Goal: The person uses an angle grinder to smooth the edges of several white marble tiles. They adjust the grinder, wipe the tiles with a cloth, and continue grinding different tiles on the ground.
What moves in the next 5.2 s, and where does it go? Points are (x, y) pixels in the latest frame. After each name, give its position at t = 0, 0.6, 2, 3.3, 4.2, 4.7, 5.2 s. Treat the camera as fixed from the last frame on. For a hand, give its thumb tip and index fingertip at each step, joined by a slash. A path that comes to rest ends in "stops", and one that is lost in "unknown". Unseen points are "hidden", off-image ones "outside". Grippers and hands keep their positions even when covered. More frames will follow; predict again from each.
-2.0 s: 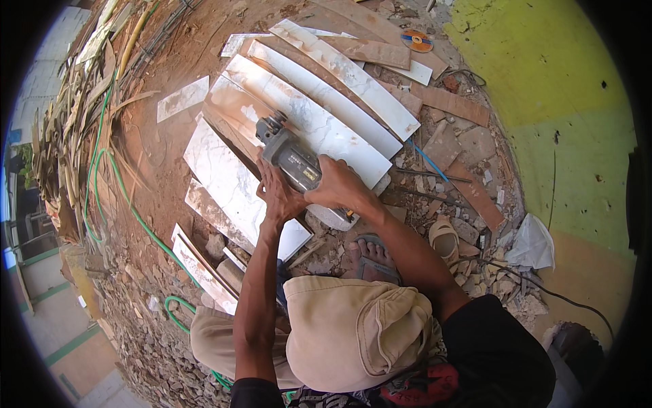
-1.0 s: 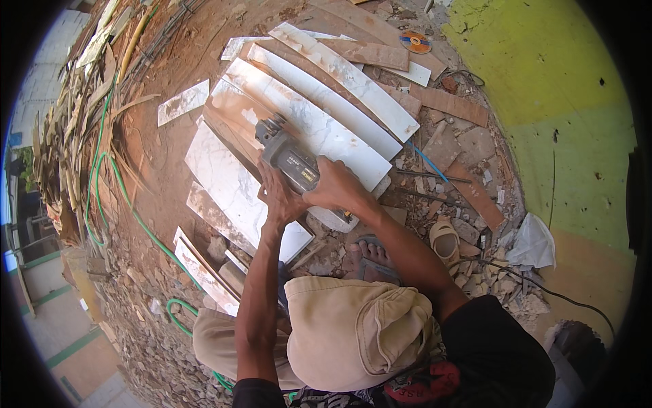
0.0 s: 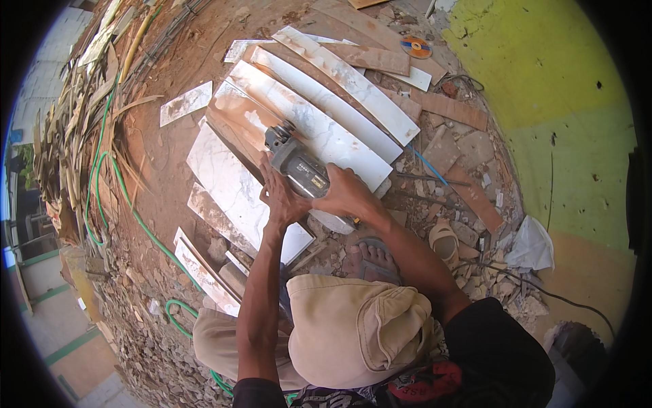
grey angle grinder: (304, 171) (309, 176) (453, 165) (313, 172) (307, 181) stops
left hand: (321, 198)/(276, 151) (321, 203)/(274, 152) (345, 224)/(299, 170) (326, 210)/(280, 164) (325, 210)/(293, 157) stops
right hand: (314, 203)/(331, 177) (323, 211)/(338, 184) (425, 217)/(450, 182) (331, 207)/(342, 182) stops

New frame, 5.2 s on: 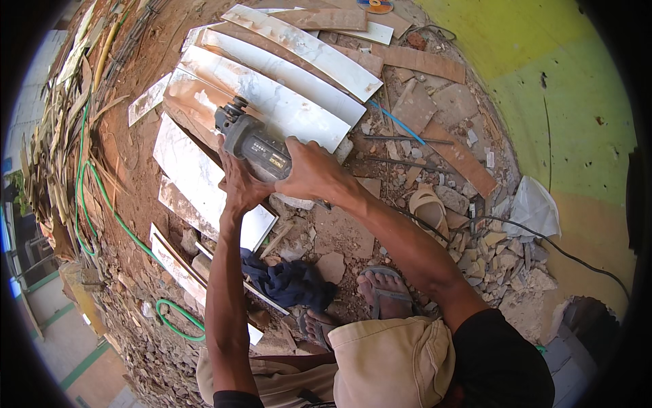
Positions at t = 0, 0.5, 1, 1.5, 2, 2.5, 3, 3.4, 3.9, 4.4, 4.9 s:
grey angle grinder: (260, 150) (260, 150) (262, 152) (266, 154) (271, 158) (280, 163) (288, 167) (294, 171) (301, 176) (310, 182) (319, 188)
right hand: (284, 181)/(296, 155) (283, 182)/(295, 155) (285, 184)/(298, 155) (290, 188)/(302, 161) (295, 192)/(306, 164) (306, 194)/(314, 170) (312, 200)/(320, 175) (317, 203)/(325, 179) (324, 209)/(331, 185) (332, 212)/(340, 189) (338, 218)/(345, 195)

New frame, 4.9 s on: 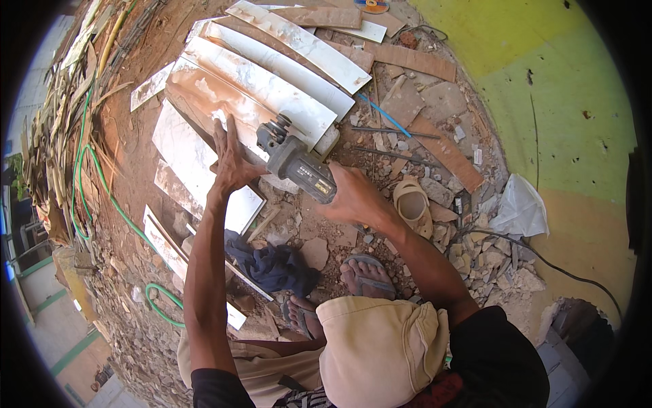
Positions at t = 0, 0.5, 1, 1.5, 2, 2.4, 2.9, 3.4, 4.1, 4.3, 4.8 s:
grey angle grinder: (306, 172) (314, 178) (322, 184) (328, 188) (288, 157) (258, 139) (246, 129) (243, 125) (245, 125) stops
right hand: (323, 202)/(330, 181) (329, 207)/(337, 184) (337, 216)/(345, 191) (344, 219)/(350, 194) (310, 190)/(320, 169) (278, 170)/(291, 145) (267, 160)/(276, 144) (266, 153)/(274, 139) (267, 157)/(275, 139) (272, 161)/(280, 142) (268, 164)/(282, 142)

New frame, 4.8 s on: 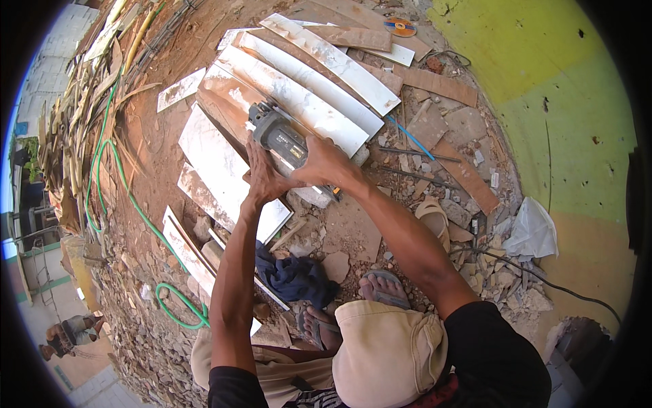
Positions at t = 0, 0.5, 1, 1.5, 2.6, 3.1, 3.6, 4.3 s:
grey angle grinder: (282, 141) (287, 144) (292, 150) (297, 154) (305, 161) (313, 167) (316, 169) (326, 177)
right hand: (299, 177)/(313, 157) (299, 180)/(317, 159) (298, 186)/(322, 163) (315, 186)/(326, 168) (324, 193)/(335, 174) (331, 198)/(341, 179) (332, 200)/(343, 181) (344, 211)/(353, 193)

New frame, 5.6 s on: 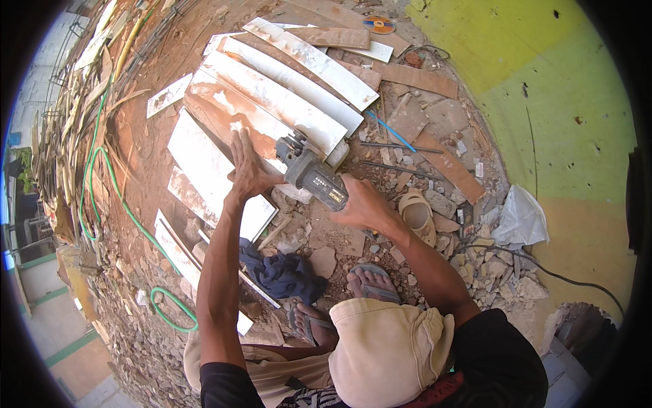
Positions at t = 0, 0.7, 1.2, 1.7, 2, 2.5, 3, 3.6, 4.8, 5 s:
grey angle grinder: (319, 182) (321, 183) (332, 192) (340, 196) (341, 196) (319, 176) (314, 174) (321, 179) (330, 193) (335, 196)
right hand: (335, 211)/(343, 190) (337, 213)/(344, 190) (346, 221)/(352, 196) (354, 226)/(360, 203) (355, 225)/(362, 205) (336, 206)/(343, 187) (330, 203)/(338, 185) (337, 211)/(343, 189) (345, 225)/(349, 196) (350, 227)/(355, 202)

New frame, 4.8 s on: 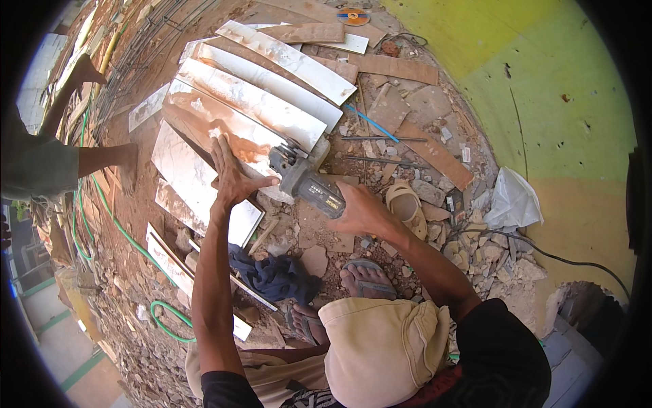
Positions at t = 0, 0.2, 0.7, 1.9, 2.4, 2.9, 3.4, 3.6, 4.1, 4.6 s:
grey angle grinder: (315, 190) (320, 192) (343, 151) (429, 102) (431, 95) (428, 93) (429, 92) (430, 94) (436, 93) (438, 104)
dust-stained white marble tile: (224, 126) (224, 126) (224, 126) (224, 126) (223, 117) (235, 115) (174, 178) (152, 248) (194, 288) (194, 287)
right hand: (332, 221)/(335, 192) (338, 223)/(341, 197) (344, 195)/(349, 175) (430, 123)/(453, 108) (429, 116)/(452, 100) (429, 112)/(448, 98) (434, 111)/(451, 96) (432, 110)/(450, 93) (440, 116)/(452, 95) (441, 123)/(453, 106)

